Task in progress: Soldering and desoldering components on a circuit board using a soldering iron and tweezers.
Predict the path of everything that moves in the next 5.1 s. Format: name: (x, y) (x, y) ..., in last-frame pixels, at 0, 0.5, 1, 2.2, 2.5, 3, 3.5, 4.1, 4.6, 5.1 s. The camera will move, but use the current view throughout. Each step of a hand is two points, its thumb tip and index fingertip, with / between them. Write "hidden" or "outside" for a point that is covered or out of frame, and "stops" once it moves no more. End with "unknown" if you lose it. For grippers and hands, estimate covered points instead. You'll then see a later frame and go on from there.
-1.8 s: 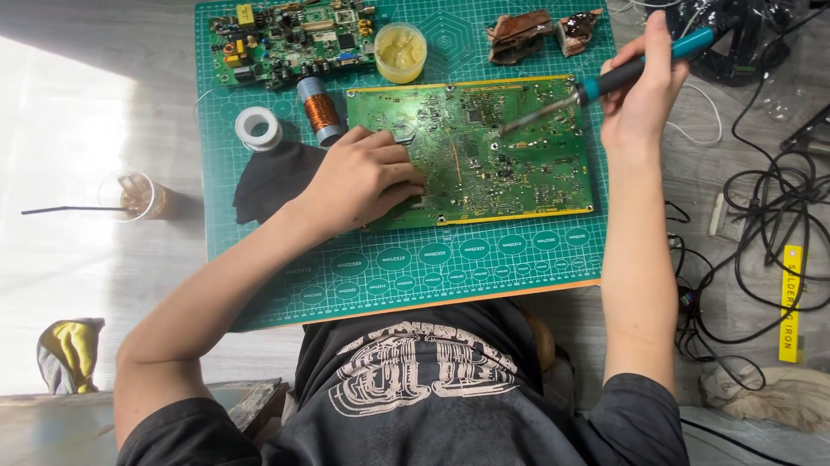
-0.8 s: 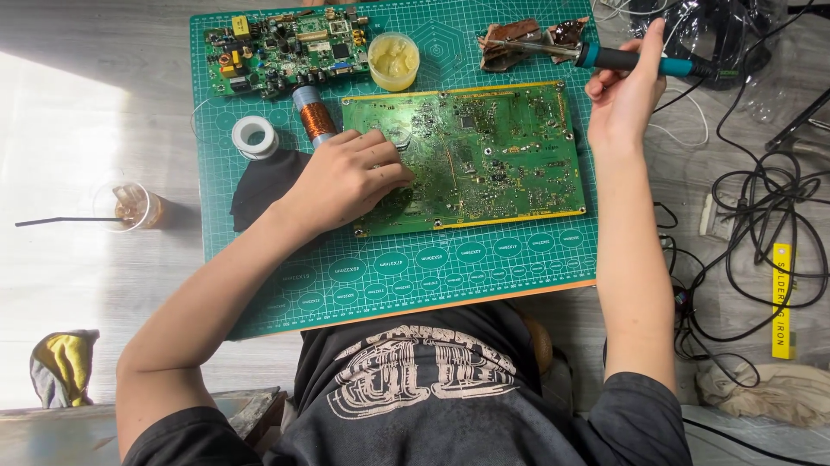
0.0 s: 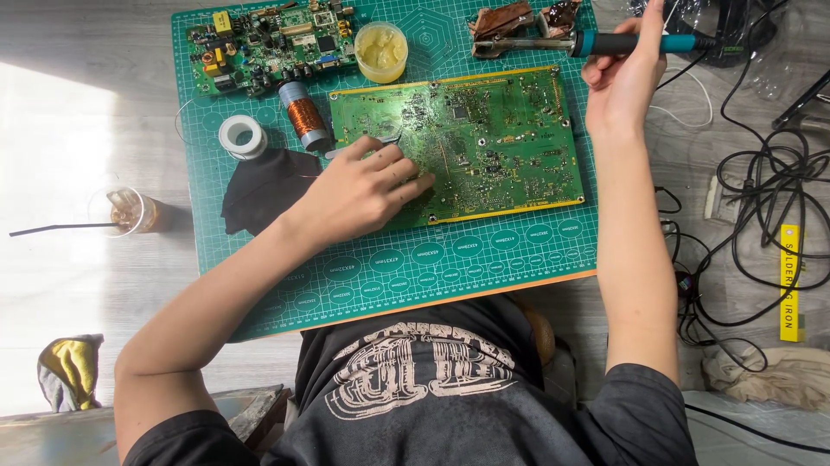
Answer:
soldering iron with teal and black handle: (593, 43) (602, 56) (593, 75) (587, 86) (588, 85) (584, 90) (576, 96) (560, 105) stops
left hand: (408, 194)/(430, 170) (421, 203)/(427, 189) (428, 192)/(430, 186) (421, 195)/(434, 185) (411, 183)/(424, 172) (429, 195)/(429, 192) (432, 198)/(428, 193) (438, 203)/(431, 197) stops
right hand: (662, 11)/(623, 39) (674, 13)/(634, 44) (653, 12)/(625, 55) (642, 14)/(614, 61) (638, 15)/(615, 61) (629, 18)/(608, 66) (615, 20)/(601, 62) (591, 23)/(578, 72) (587, 25)/(573, 73) (587, 26)/(572, 76)

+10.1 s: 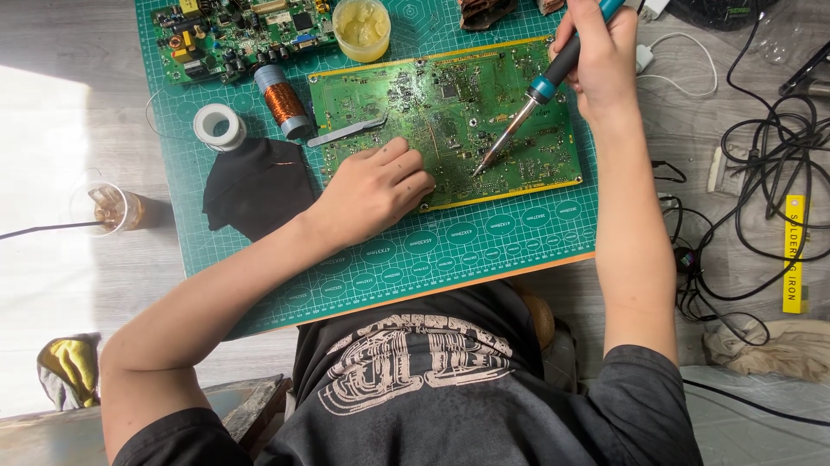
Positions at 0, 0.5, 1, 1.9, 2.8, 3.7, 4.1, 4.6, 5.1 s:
soldering iron with teal and black handle: (547, 83) (549, 82) (551, 82) (555, 84) (561, 81) (560, 82) (567, 78) (574, 72) (574, 71)
right hand: outside/(562, 44) outside/(565, 45) outside/(568, 43) outside/(571, 44) outside/(582, 38) outside/(581, 42) outside/(590, 39) outside/(599, 40) outside/(598, 39)

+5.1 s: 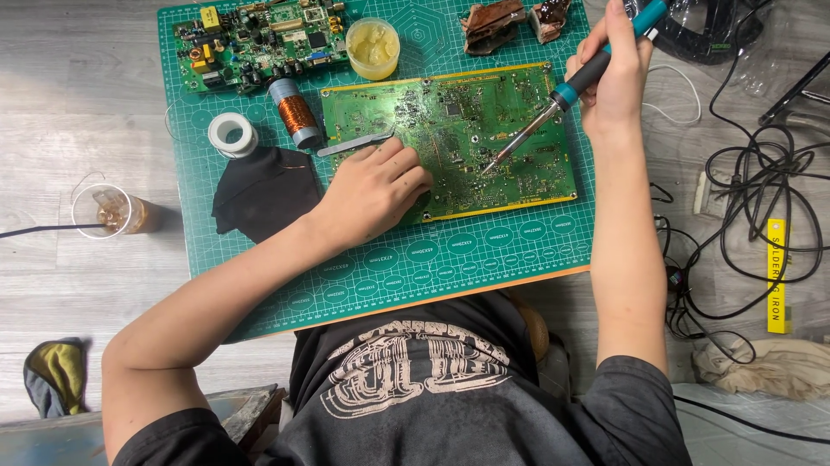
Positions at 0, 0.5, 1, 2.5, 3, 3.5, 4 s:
left hand: (424, 183)/(422, 178) (424, 180)/(422, 177) (421, 184)/(420, 180) (429, 195)/(433, 188) (430, 201)/(440, 192) (430, 197)/(435, 189) (435, 197)/(439, 188)

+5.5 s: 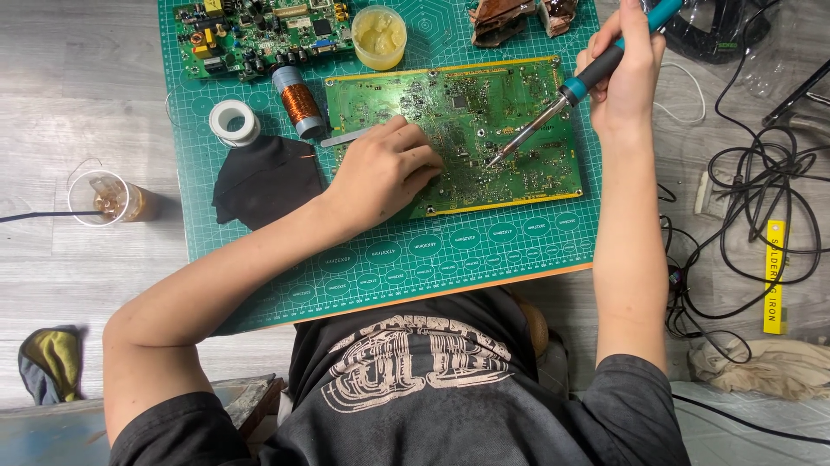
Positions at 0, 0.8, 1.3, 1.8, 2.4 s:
soldering iron with teal and black handle: (581, 84) (582, 81) (606, 53) (605, 16) (579, 25)
right hand: (636, 4)/(608, 55) (640, 2)/(610, 53) outside/(638, 39) outside/(632, 12) (613, 8)/(596, 28)

